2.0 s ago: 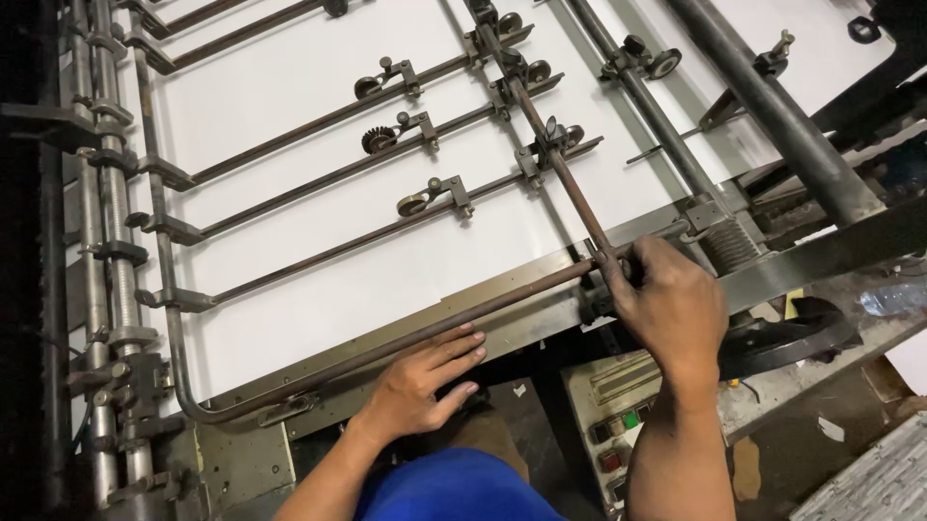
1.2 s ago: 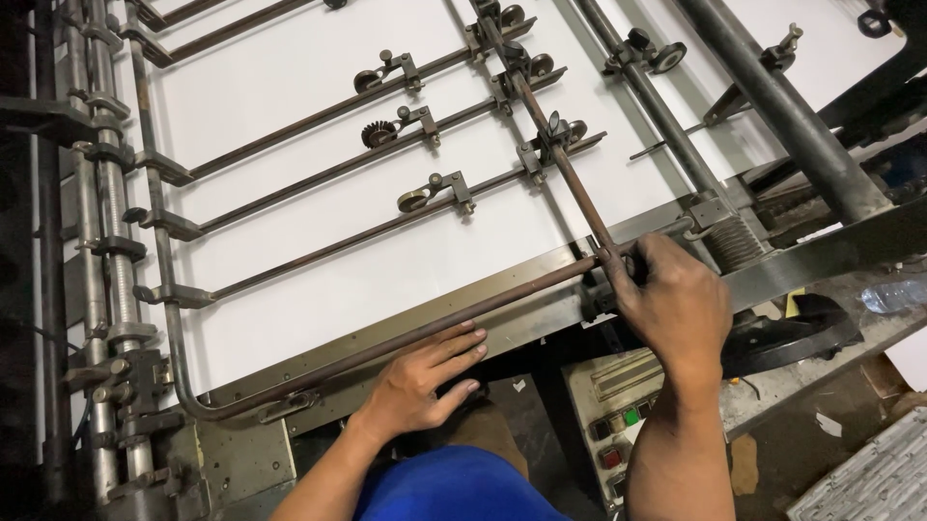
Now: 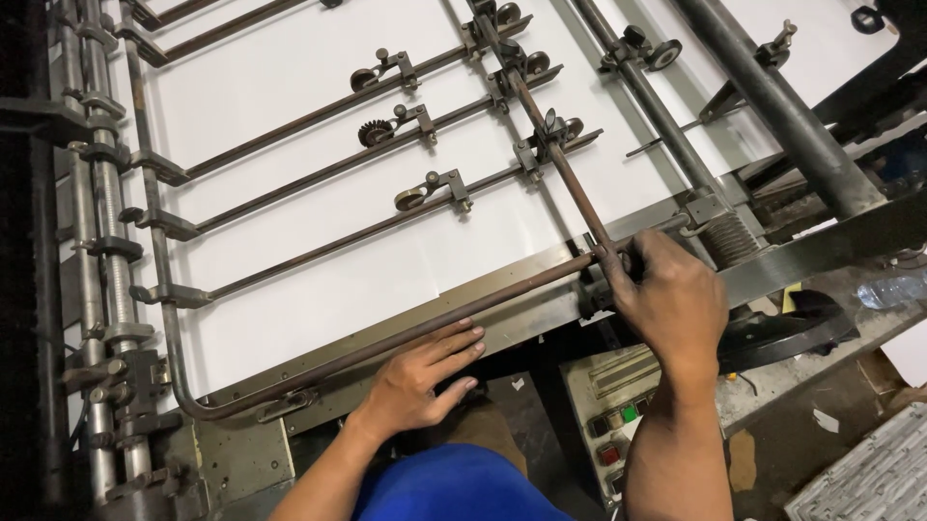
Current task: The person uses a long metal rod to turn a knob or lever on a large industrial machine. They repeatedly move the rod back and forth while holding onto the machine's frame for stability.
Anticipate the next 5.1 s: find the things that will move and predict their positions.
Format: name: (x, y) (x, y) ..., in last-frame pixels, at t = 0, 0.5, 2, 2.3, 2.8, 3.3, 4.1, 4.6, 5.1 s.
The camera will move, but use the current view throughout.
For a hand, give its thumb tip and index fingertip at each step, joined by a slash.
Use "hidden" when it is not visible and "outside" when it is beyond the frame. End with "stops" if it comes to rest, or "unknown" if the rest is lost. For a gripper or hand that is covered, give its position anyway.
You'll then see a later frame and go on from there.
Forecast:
left hand: (473, 383)/(481, 350) (472, 384)/(481, 350) (473, 383)/(481, 350) (473, 383)/(481, 350) (471, 383)/(480, 352) (472, 384)/(481, 352) (471, 385)/(480, 353) (457, 387)/(463, 354) (456, 388)/(464, 355)

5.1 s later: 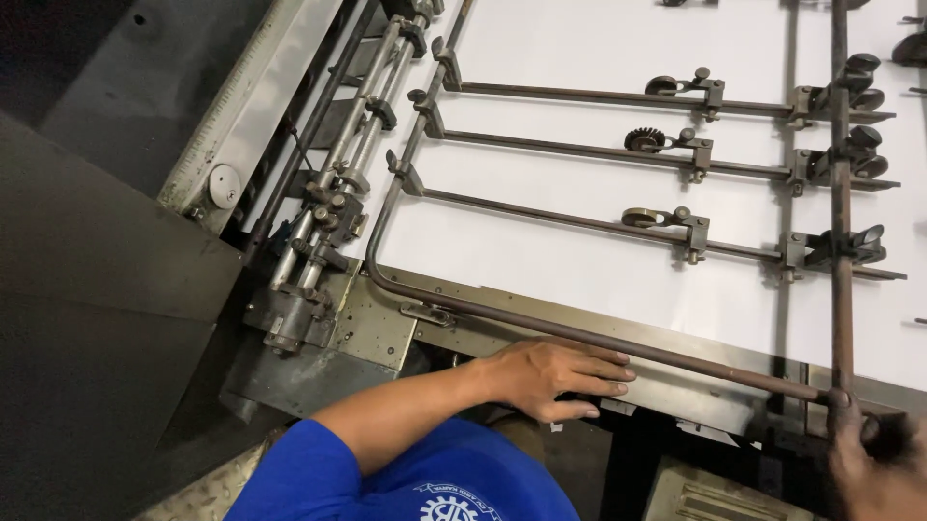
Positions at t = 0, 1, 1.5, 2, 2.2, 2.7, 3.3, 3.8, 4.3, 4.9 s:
left hand: (591, 413)/(622, 392) (609, 422)/(640, 403) stops

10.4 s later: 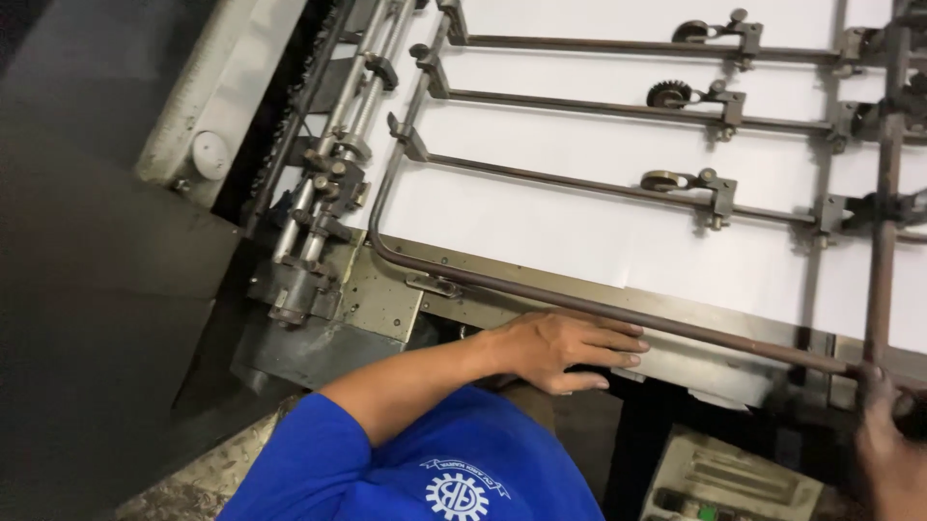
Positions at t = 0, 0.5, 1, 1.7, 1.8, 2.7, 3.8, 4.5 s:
left hand: (602, 384)/(637, 361) (599, 381)/(631, 361) (599, 381)/(630, 360) (600, 381)/(632, 363) (600, 381)/(632, 363) (604, 382)/(642, 361) (622, 390)/(661, 372) (623, 389)/(663, 373)
right hand: (880, 397)/(876, 389) (868, 400)/(895, 430) (866, 396)/(897, 433) (872, 400)/(906, 434) (869, 393)/(905, 437) (877, 378)/(909, 430) (916, 401)/outside (917, 407)/outside

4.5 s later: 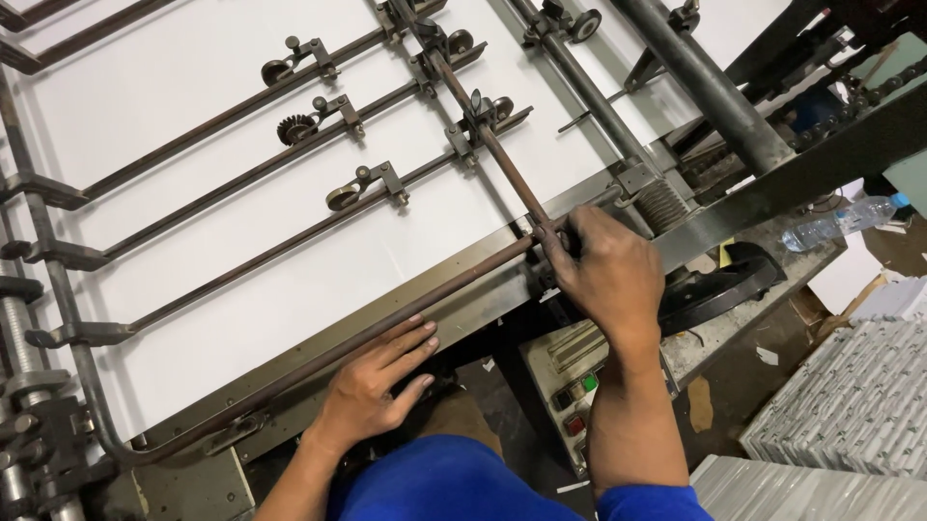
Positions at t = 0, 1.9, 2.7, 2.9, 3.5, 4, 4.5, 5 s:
left hand: (429, 379)/(437, 344) (408, 392)/(413, 358) (407, 392)/(411, 355) (407, 390)/(411, 353) (405, 389)/(408, 351) (403, 391)/(405, 355) (394, 389)/(399, 353) (396, 387)/(400, 353)

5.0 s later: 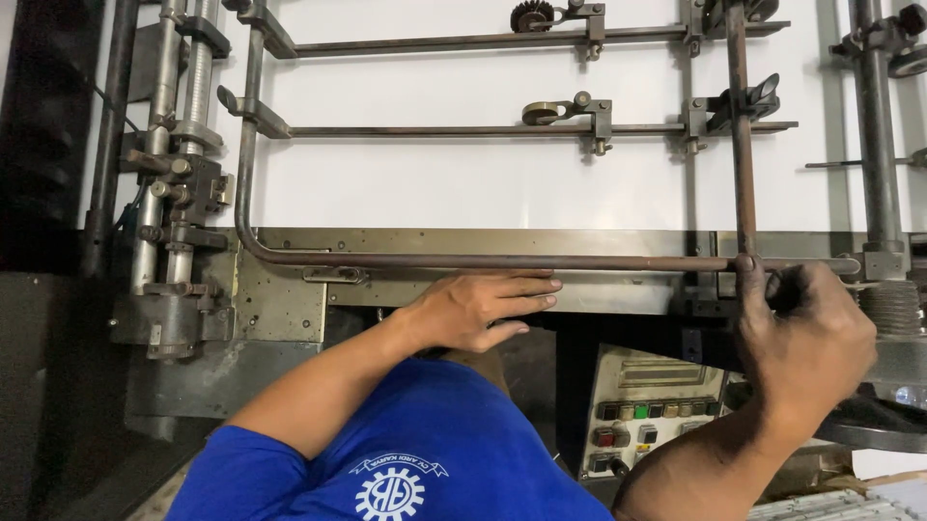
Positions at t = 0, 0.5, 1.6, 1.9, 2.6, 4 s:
left hand: (523, 330)/(550, 305) (523, 330)/(549, 306) (541, 323)/(570, 305) (542, 319)/(571, 300) (538, 320)/(567, 301) (527, 324)/(558, 303)
right hand: (751, 277)/(781, 300) (750, 269)/(783, 304) (782, 279)/(807, 300) (780, 278)/(801, 291) (769, 274)/(790, 295) (747, 276)/(774, 287)

